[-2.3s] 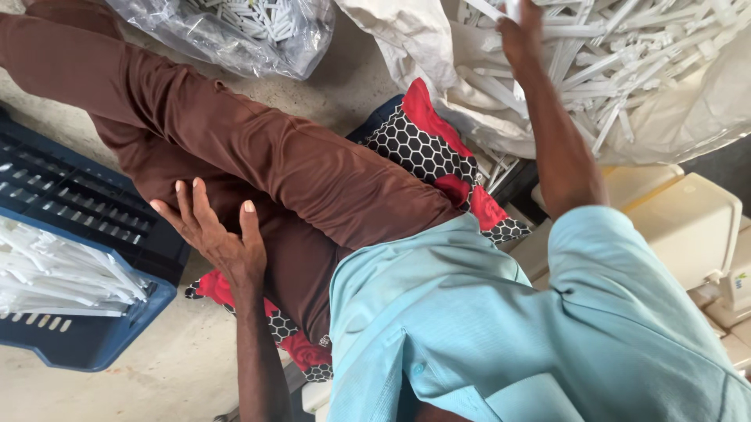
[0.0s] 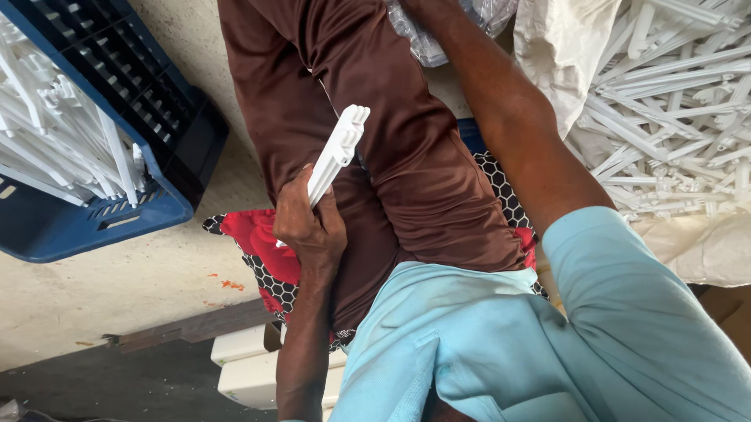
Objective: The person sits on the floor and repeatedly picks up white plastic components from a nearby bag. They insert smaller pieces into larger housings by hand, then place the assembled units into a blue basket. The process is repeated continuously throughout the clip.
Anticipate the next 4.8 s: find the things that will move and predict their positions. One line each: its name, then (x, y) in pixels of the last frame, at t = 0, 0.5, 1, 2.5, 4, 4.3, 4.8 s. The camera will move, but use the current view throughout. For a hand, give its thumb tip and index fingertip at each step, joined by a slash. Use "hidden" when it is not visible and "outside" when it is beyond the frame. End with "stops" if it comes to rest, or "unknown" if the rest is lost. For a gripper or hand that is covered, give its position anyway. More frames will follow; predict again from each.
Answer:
bunch of long white plastic housings: (326, 168) (334, 158) (337, 154) (384, 233) (397, 191) (393, 183) (393, 174)
handful of small white plastic pins: hidden hidden (493, 5) (518, 220) (516, 159) (520, 146) (525, 133)
left hand: (323, 181)/(308, 167) (328, 174)/(317, 161) (332, 171)/(323, 160) (382, 248)/(374, 240) (399, 202)/(381, 196) (401, 193)/(382, 183) (398, 186)/(383, 174)

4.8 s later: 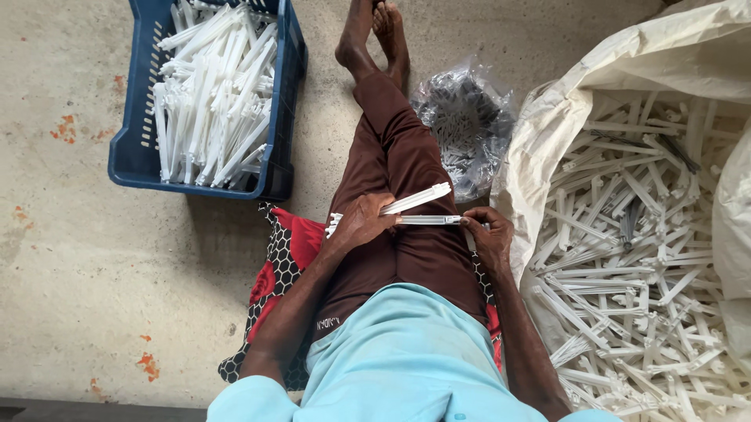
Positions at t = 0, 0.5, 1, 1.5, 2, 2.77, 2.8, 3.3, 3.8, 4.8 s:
right hand: (463, 218)/(466, 214) (465, 222)/(472, 238) (469, 223)/(469, 236) (469, 226)/(472, 231) (472, 227)/(473, 232) (475, 222)/(479, 220) (471, 222)/(476, 220) (470, 218)/(473, 228) stops

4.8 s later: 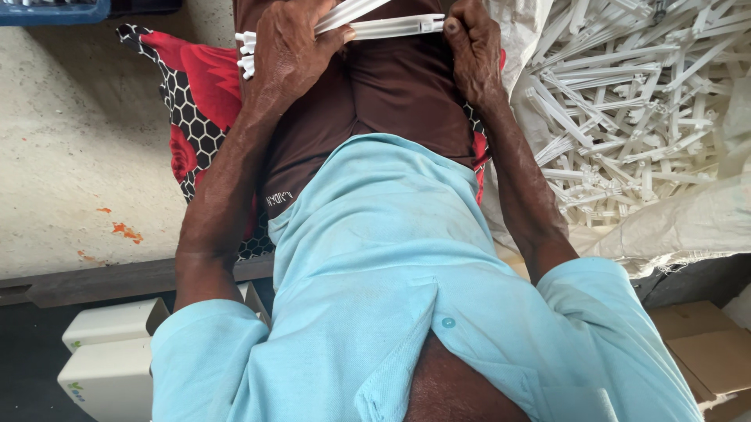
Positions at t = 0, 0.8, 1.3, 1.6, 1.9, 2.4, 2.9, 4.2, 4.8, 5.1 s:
right hand: (452, 19)/(457, 31) (452, 15)/(457, 29) (452, 15)/(455, 30) outside/(456, 24) (447, 19)/(454, 31) (444, 20)/(452, 29) (452, 7)/(452, 24) (512, 1)/outside outside/(481, 4) (487, 4)/outside

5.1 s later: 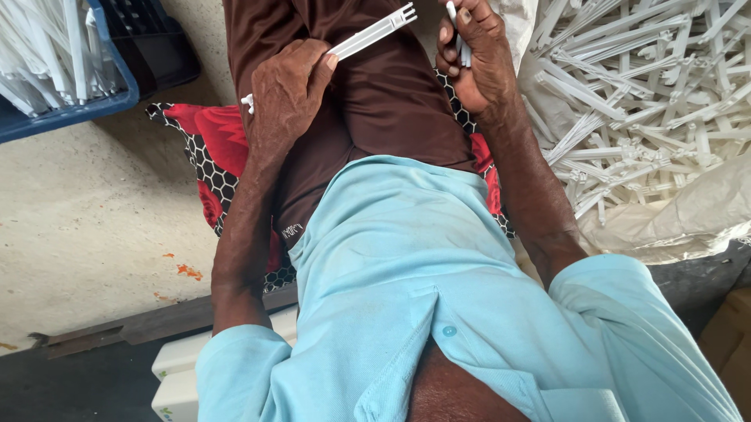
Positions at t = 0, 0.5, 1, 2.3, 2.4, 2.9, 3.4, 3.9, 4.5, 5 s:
handful of small white plastic pins: (461, 41) (417, 57) (459, 42) (465, 16) (466, 16) hidden hidden hidden hidden hidden
right hand: (465, 12)/(456, 10) (418, 56)/(418, 48) (463, 29)/(451, 26) (433, 20)/(444, 21) (431, 19)/(442, 16) (431, 4)/(440, 31) (428, 9)/(427, 22) (433, 18)/(434, 31) (432, 20)/(438, 34) (439, 23)/(440, 34)

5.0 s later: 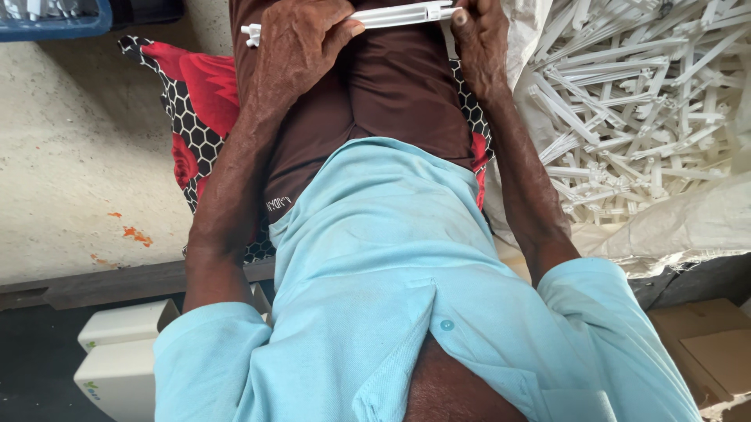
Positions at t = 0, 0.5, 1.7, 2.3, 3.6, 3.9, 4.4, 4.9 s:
right hand: (461, 15)/(457, 27) (470, 2)/(465, 28) (464, 12)/(462, 24) (458, 14)/(461, 30) (458, 14)/(461, 16) (457, 0)/(462, 35) (463, 3)/(462, 18) outside/(464, 36)

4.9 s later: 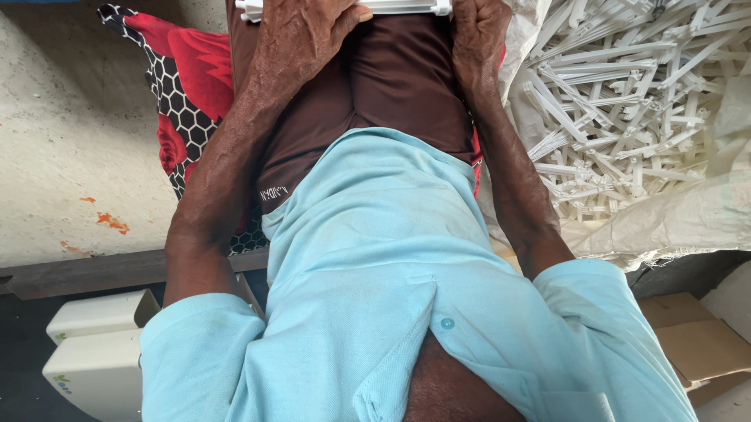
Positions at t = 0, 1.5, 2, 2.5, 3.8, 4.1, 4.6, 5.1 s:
single long white plastic housing: hidden hidden hidden hidden outside outside (361, 10) (356, 11)
left hand: (363, 18)/(347, 9) outside outside outside outside outside (348, 29)/(307, 5) (329, 23)/(313, 15)

